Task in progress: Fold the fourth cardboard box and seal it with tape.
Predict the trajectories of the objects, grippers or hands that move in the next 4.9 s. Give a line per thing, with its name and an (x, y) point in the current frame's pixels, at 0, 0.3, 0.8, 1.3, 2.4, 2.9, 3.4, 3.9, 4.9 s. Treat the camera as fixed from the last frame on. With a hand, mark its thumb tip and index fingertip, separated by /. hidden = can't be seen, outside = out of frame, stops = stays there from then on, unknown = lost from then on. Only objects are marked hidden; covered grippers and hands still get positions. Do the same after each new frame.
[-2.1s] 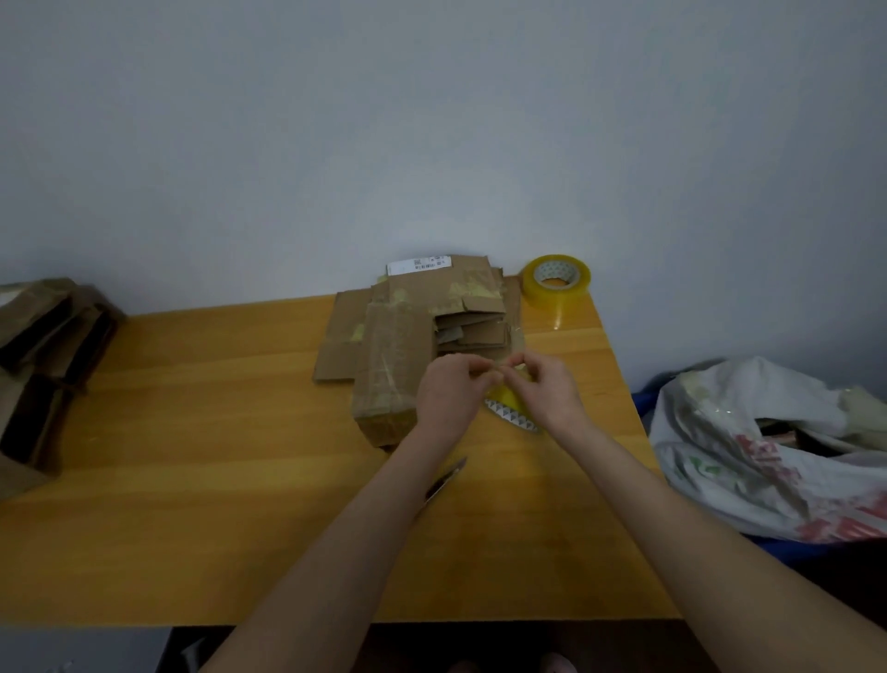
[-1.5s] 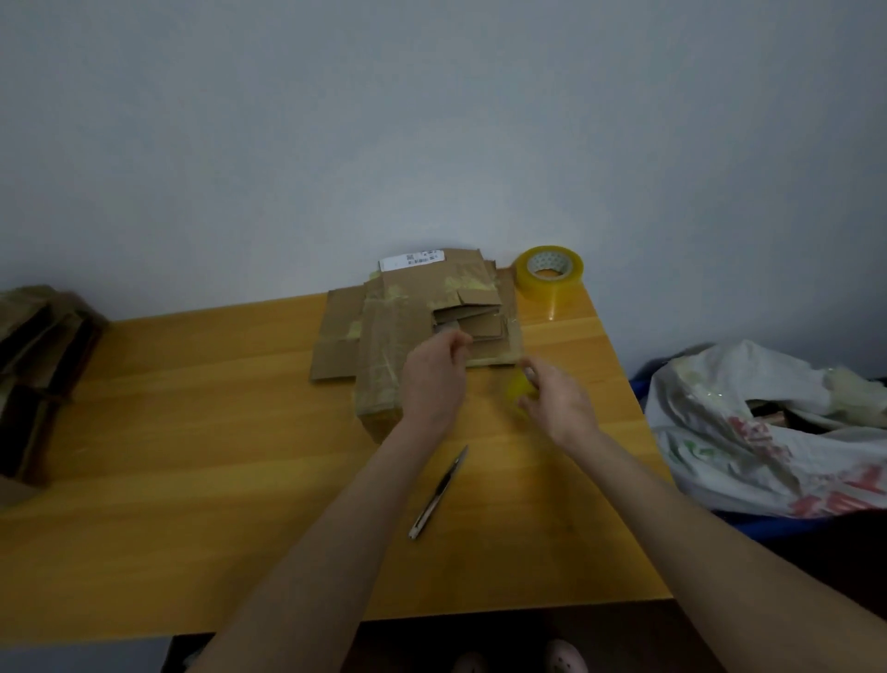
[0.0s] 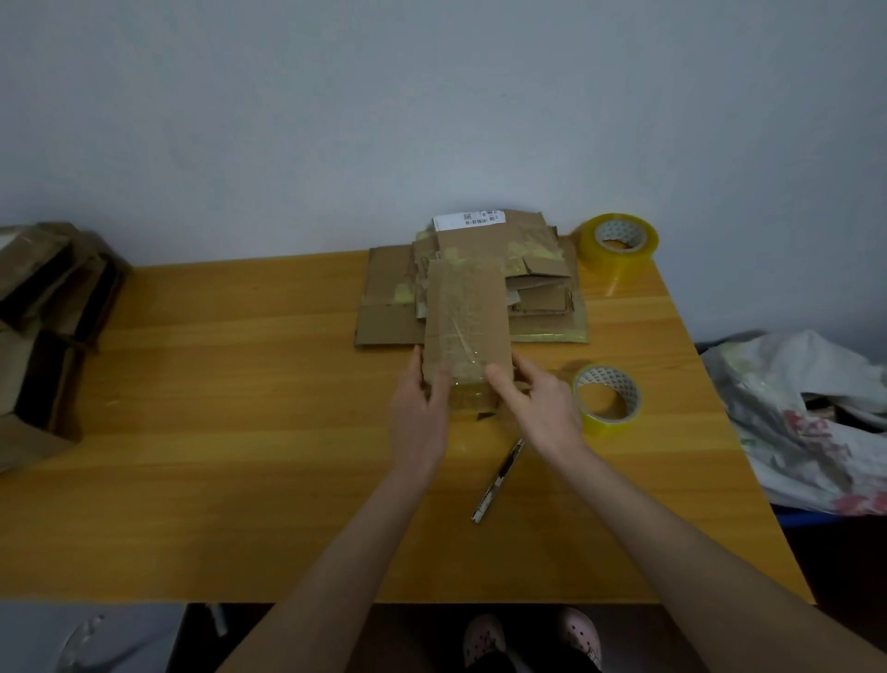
thin yellow tape roll: (606, 400) (606, 400) (606, 400) (606, 400) (606, 400) (604, 396) (504, 321) (433, 275) (495, 333)
cardboard box with 4292 sticker: (467, 333) (484, 339) (455, 327) (437, 326) (395, 311) (381, 322) (378, 322) (369, 319) (369, 319)
left hand: (445, 359)/(421, 338) (429, 367)/(439, 349) (480, 375)/(392, 324) (398, 359)/(414, 266) (379, 317)/(358, 286) (387, 314)/(362, 286) (409, 281)/(400, 239) (390, 237)/(389, 243) (278, 334)/(290, 350)
right hand: (487, 360)/(509, 343) (526, 361)/(518, 370) (480, 357)/(478, 387) (472, 359)/(455, 257) (412, 312)/(426, 285) (561, 384)/(572, 358) (501, 333)/(506, 316) (429, 282)/(439, 289) (464, 327)/(476, 330)

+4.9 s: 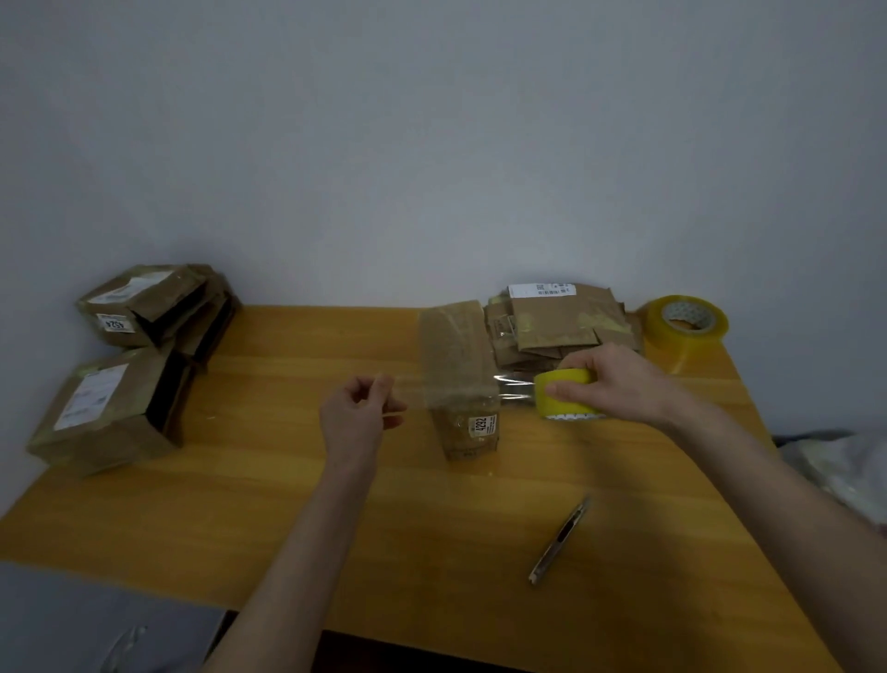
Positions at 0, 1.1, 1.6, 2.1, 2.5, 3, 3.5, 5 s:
thin yellow tape roll: (570, 394) (518, 395) (507, 410) (515, 418) (541, 403) (540, 410) (537, 416) (546, 425)
slim metal utility knife: (559, 541) (559, 541) (559, 541) (559, 541) (559, 541) (559, 541) (518, 501) hidden
left hand: (381, 373)/(389, 388) (414, 393)/(422, 400) (370, 390)/(389, 377) (478, 394)/(476, 378) (478, 391)/(473, 382) (527, 452)/(523, 441) (517, 501)/(507, 491) (463, 433)/(472, 415)
right hand: (543, 385)/(552, 389) (493, 388)/(496, 377) (484, 397)/(487, 390) (502, 417)/(502, 401) (519, 399)/(526, 379) (516, 384)/(512, 384) (516, 384)/(516, 387) (522, 374)/(523, 380)

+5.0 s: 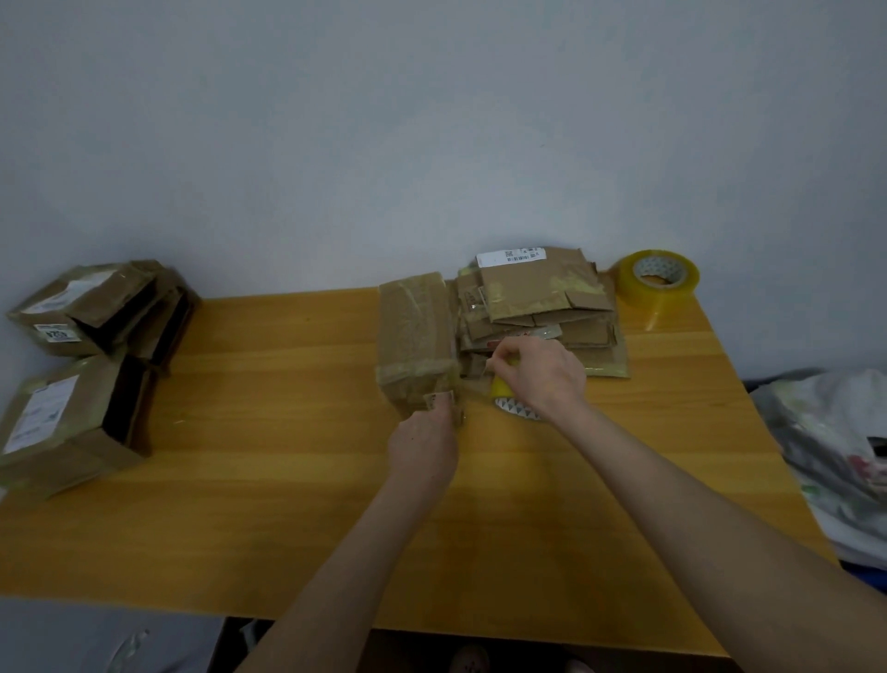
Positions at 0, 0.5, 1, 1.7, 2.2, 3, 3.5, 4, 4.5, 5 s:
thin yellow tape roll: (518, 398) (539, 407) (569, 389) (591, 406) (603, 436) stops
cardboard box with 4292 sticker: (419, 347) (419, 347) (419, 347) (419, 347) (422, 350) (432, 349) (433, 346) (436, 346) (427, 347) (429, 344)
left hand: (435, 416)/(443, 395) (484, 438)/(489, 428) (557, 361)/(557, 351) (567, 368)/(536, 362) (387, 383)/(376, 360) (396, 387)/(376, 347) (394, 375)/(397, 362) (390, 390)/(384, 363) (384, 378)/(381, 355) (386, 352)/(381, 333)
right hand: (491, 349)/(492, 355) (522, 366)/(525, 370) (563, 382)/(567, 360) (592, 404)/(589, 374) (434, 398)/(449, 353) (442, 383)/(456, 349) (463, 371)/(461, 345) (475, 368)/(466, 350) (452, 355)/(451, 332) (433, 345)/(445, 343)

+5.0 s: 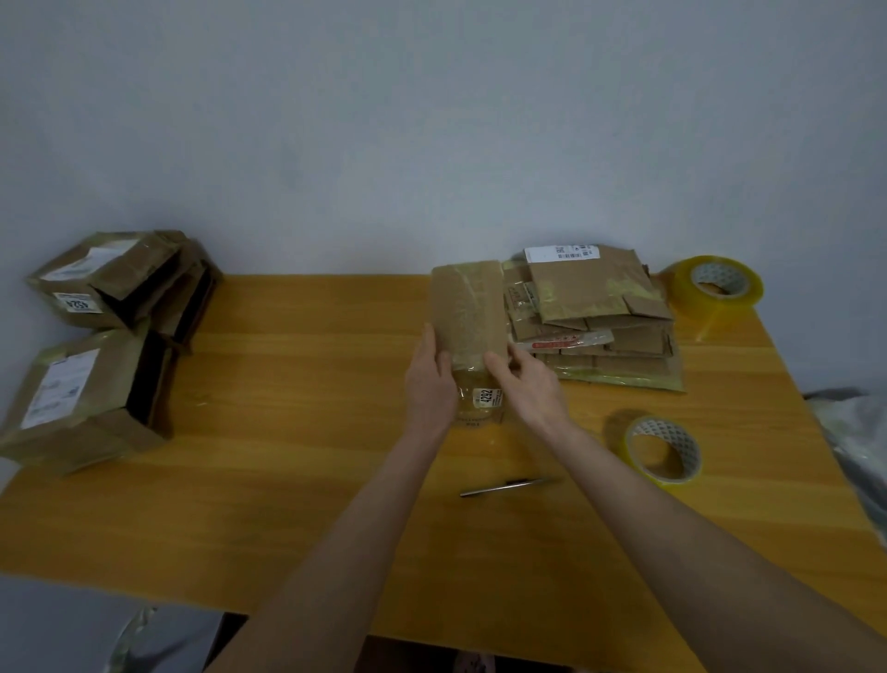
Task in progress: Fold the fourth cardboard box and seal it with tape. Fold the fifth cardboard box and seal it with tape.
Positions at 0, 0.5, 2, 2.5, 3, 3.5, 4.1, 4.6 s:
cardboard box with 4292 sticker: (470, 340) (431, 348) (113, 302) (133, 345) (111, 365) stops
left hand: (438, 350)/(431, 328) (412, 352)/(383, 355) outside outside (216, 338)/(214, 300) (459, 337)/(456, 293) (563, 306)/(555, 275) (566, 277)/(537, 266)
right hand: (492, 346)/(498, 343) (454, 378)/(485, 348) outside (42, 342)/(97, 326) (260, 342)/(280, 306) (491, 347)/(507, 314) (625, 307)/(649, 289) (654, 280)/(658, 275)

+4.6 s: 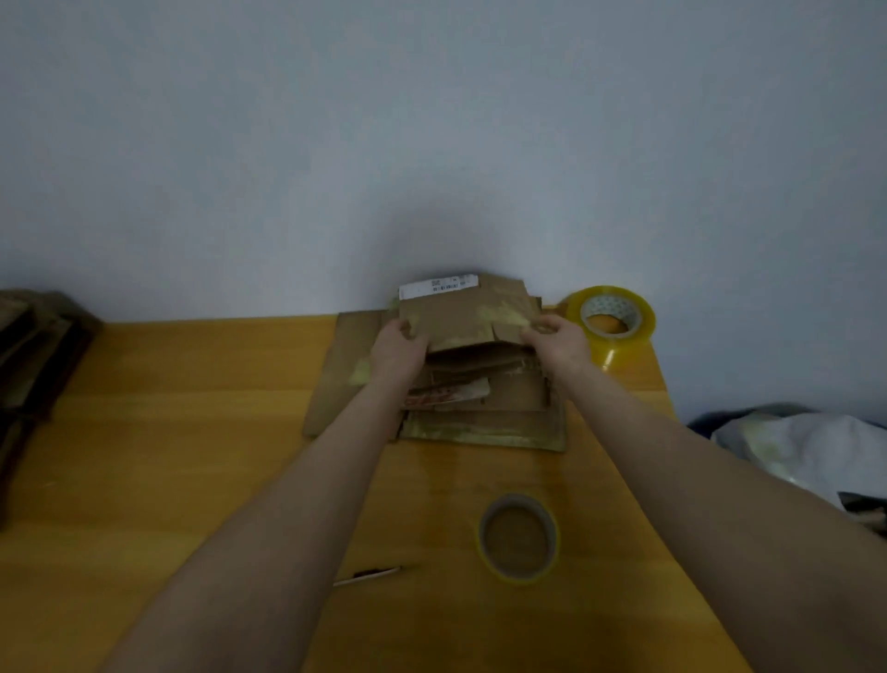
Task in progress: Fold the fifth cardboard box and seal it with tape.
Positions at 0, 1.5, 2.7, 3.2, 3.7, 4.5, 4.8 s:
thin yellow tape roll: (518, 537) (518, 537) (518, 537) (518, 531) (540, 512) (418, 447) (406, 441)
small cardboard box with narrow white label: (468, 315) (392, 470) (401, 484) (399, 487) (395, 492) (367, 525) (367, 525)
left hand: (424, 331)/(400, 316) (361, 480)/(348, 429) (405, 465)/(414, 411) (399, 481)/(402, 409) (393, 492)/(403, 412) (335, 438)/(337, 402) (359, 423)/(358, 442)
right hand: (523, 328)/(534, 318) (419, 482)/(435, 405) (436, 451)/(434, 414) (493, 557)/(499, 538) (527, 484)/(533, 483) (398, 403)/(397, 423) (374, 457)/(377, 428)

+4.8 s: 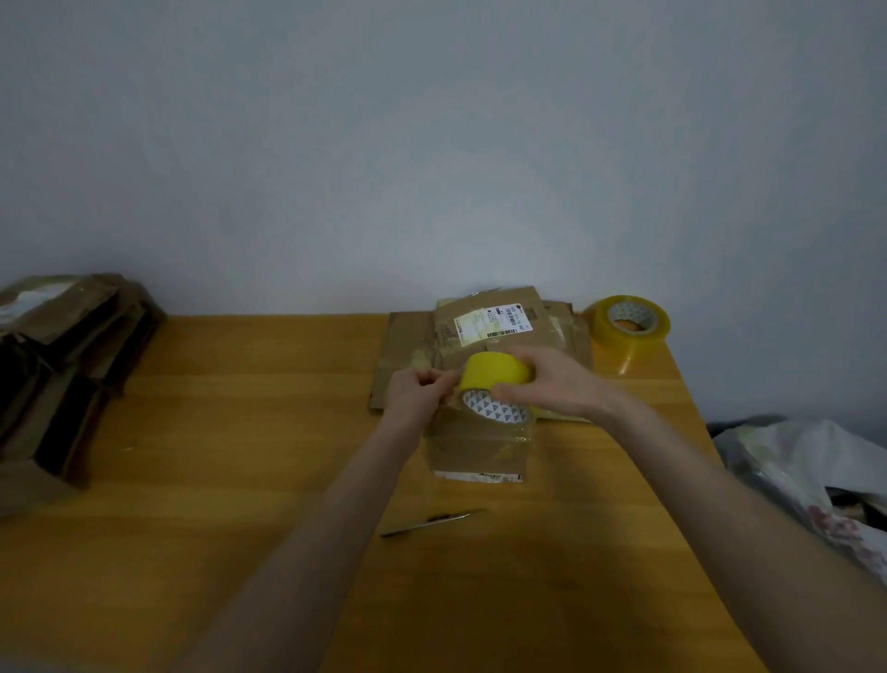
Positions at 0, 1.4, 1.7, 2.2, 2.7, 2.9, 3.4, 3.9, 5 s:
thin yellow tape roll: (496, 387) (513, 388) (496, 384) (567, 397) (580, 396) (577, 396) (619, 381) (603, 439) (586, 459)
small cardboard box with narrow white label: (478, 437) (491, 432) (500, 439) (501, 431) (509, 431) (510, 432) (522, 426) (521, 431) (478, 430)
left hand: (456, 373)/(456, 387) (453, 390)/(431, 352) (485, 444)/(473, 376) (478, 437)/(463, 373) (498, 438)/(491, 368) (498, 439)/(494, 376) (496, 431)/(501, 376) (495, 420)/(471, 384) (521, 440)/(515, 388)
right hand: (486, 386)/(483, 368) (474, 377)/(496, 345) (496, 403)/(507, 359) (559, 388)/(550, 335) (560, 383)/(555, 336) (559, 391)/(555, 352) (589, 370)/(578, 344) (579, 411)/(564, 399) (556, 430)/(564, 416)

